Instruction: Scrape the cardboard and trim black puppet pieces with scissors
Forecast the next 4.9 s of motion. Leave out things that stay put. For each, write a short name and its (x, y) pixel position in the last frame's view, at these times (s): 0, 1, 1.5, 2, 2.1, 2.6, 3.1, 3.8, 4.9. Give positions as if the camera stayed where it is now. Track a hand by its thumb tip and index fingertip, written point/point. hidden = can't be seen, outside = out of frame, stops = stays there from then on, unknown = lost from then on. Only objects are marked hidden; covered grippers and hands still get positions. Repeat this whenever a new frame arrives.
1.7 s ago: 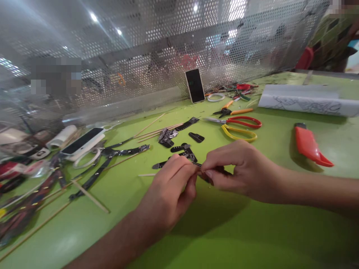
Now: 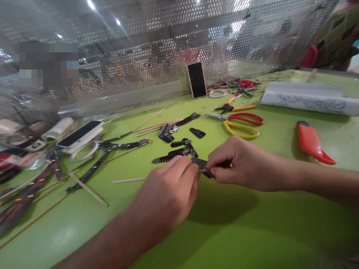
thin bamboo stick: (154, 177) (169, 174) (169, 174) (169, 173) (169, 174) (169, 173) (169, 173) (168, 171) (170, 169)
black jointed puppet piece: (190, 152) (190, 149) (191, 149) (192, 149) (191, 149) (192, 148) (194, 149) (201, 150) (200, 150)
right hand: (216, 171)/(223, 183) (212, 169)/(219, 183) (210, 169)/(218, 182) stops

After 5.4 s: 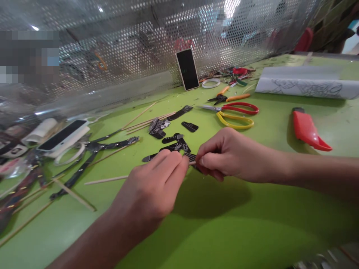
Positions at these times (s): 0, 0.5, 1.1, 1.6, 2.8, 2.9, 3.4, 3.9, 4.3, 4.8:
thin bamboo stick: (137, 175) (127, 175) (136, 179) (148, 171) (144, 162) (143, 163) (164, 137) hidden hidden hidden
scissors with red and yellow handles: (226, 113) (226, 113) (226, 113) (226, 113) (229, 111) (229, 111) (215, 134) (210, 154) (212, 155) (214, 155)
black jointed puppet piece: (182, 146) (181, 147) (191, 142) (178, 141) (184, 169) stops
left hand: (184, 171)/(185, 172) (186, 173)/(186, 177) (186, 173)/(189, 174) (185, 163)/(190, 156) (178, 154)/(186, 154) (176, 152)/(185, 149) (160, 150)/(176, 143) (165, 159)/(175, 174) (165, 163)/(182, 173) (165, 166)/(179, 172)
right hand: (206, 164)/(216, 178) (204, 171)/(218, 181) (204, 167)/(216, 178) (200, 165)/(209, 176) unknown

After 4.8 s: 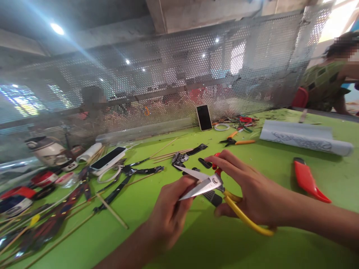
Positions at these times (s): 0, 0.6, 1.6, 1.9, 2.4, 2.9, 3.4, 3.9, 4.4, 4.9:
scissors with red and yellow handles: (223, 189) (224, 190) (224, 190) (223, 184) (225, 168) (226, 166) (229, 162) (225, 162) stops
left hand: (196, 194)/(202, 199) (195, 192)/(201, 199) (198, 182)/(202, 193) (196, 173)/(200, 180) (202, 153)/(201, 165) (205, 149)/(202, 162) (204, 147)/(202, 158) stops
right hand: (214, 206)/(208, 162) (212, 202)/(211, 173) (219, 185)/(210, 176) (214, 184)/(211, 176) (219, 177)/(223, 180) (226, 176)/(234, 177) (213, 177)/(221, 176) (217, 175)/(221, 174) (222, 171)/(227, 174) (223, 171)/(228, 173)

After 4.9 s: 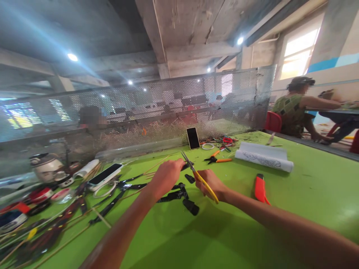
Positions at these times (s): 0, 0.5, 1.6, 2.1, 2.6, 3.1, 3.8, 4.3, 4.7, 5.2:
thin bamboo stick: hidden hidden (148, 175) hidden hidden hidden hidden (176, 178) (176, 185) (176, 186)
scissors with red and yellow handles: (197, 175) (204, 167) (201, 166) (197, 176) (193, 190) (192, 194) (195, 187) (197, 182) stops
left hand: (183, 165)/(182, 172) (179, 162)/(181, 169) (175, 185)/(167, 193) (173, 181)/(178, 187) (174, 188)/(187, 185) (176, 191)/(186, 187) (180, 189)/(182, 198) (177, 184)/(181, 197) (181, 187)/(181, 200) (181, 187)/(180, 200)
right hand: (199, 184)/(202, 185) (197, 173)/(204, 179) (196, 172)/(205, 168) (191, 191)/(194, 172) (186, 206)/(190, 182) (184, 205)/(190, 184) (191, 191)/(195, 182) (190, 190)/(197, 180) (191, 188)/(197, 176) (193, 187)/(197, 174)

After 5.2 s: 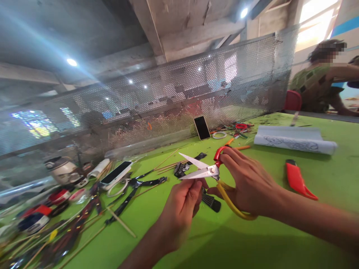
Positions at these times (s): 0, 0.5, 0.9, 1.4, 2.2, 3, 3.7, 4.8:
thin bamboo stick: (195, 182) (194, 181) (186, 210) (186, 210) (187, 206) (188, 207) (188, 194) (184, 198)
scissors with red and yellow handles: (218, 175) (218, 175) (218, 174) (218, 174) (218, 171) (219, 173) (221, 161) (216, 171)
left hand: (202, 182)/(201, 198) (203, 181)/(205, 194) (202, 180)/(205, 192) (205, 177)/(205, 190) (201, 177)/(205, 188) (203, 178)/(203, 191) (201, 178)/(203, 187) (195, 175)/(194, 173)
right hand: (214, 181)/(218, 166) (214, 179)/(218, 167) (217, 178)/(220, 168) (215, 177)/(220, 169) (212, 180)/(219, 162) (215, 178)/(220, 166) (213, 164)/(222, 164) (214, 179)/(219, 169)

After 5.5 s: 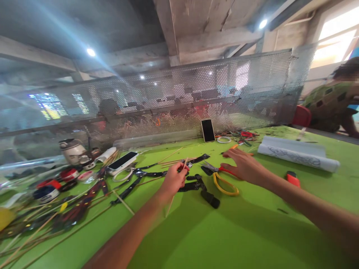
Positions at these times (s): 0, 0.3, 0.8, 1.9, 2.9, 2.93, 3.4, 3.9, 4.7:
thin bamboo stick: (176, 188) (176, 190) (174, 197) (198, 192) (200, 191) (200, 191) (200, 190) (201, 193) (186, 197)
left hand: (190, 168)/(188, 170) (190, 172)/(191, 174) (193, 175)/(195, 178) (212, 194)/(196, 198) (216, 194)/(200, 201) (216, 194)/(198, 201) (214, 194)/(219, 182) (209, 190)/(212, 188) (215, 203)/(203, 200)
right hand: (221, 165)/(222, 159) (225, 174)/(211, 150) (236, 185)/(209, 164) (229, 214)/(202, 193) (233, 214)/(204, 196) (233, 214)/(204, 196) (229, 218)/(205, 205) (225, 217)/(203, 205) (223, 219)/(213, 215)

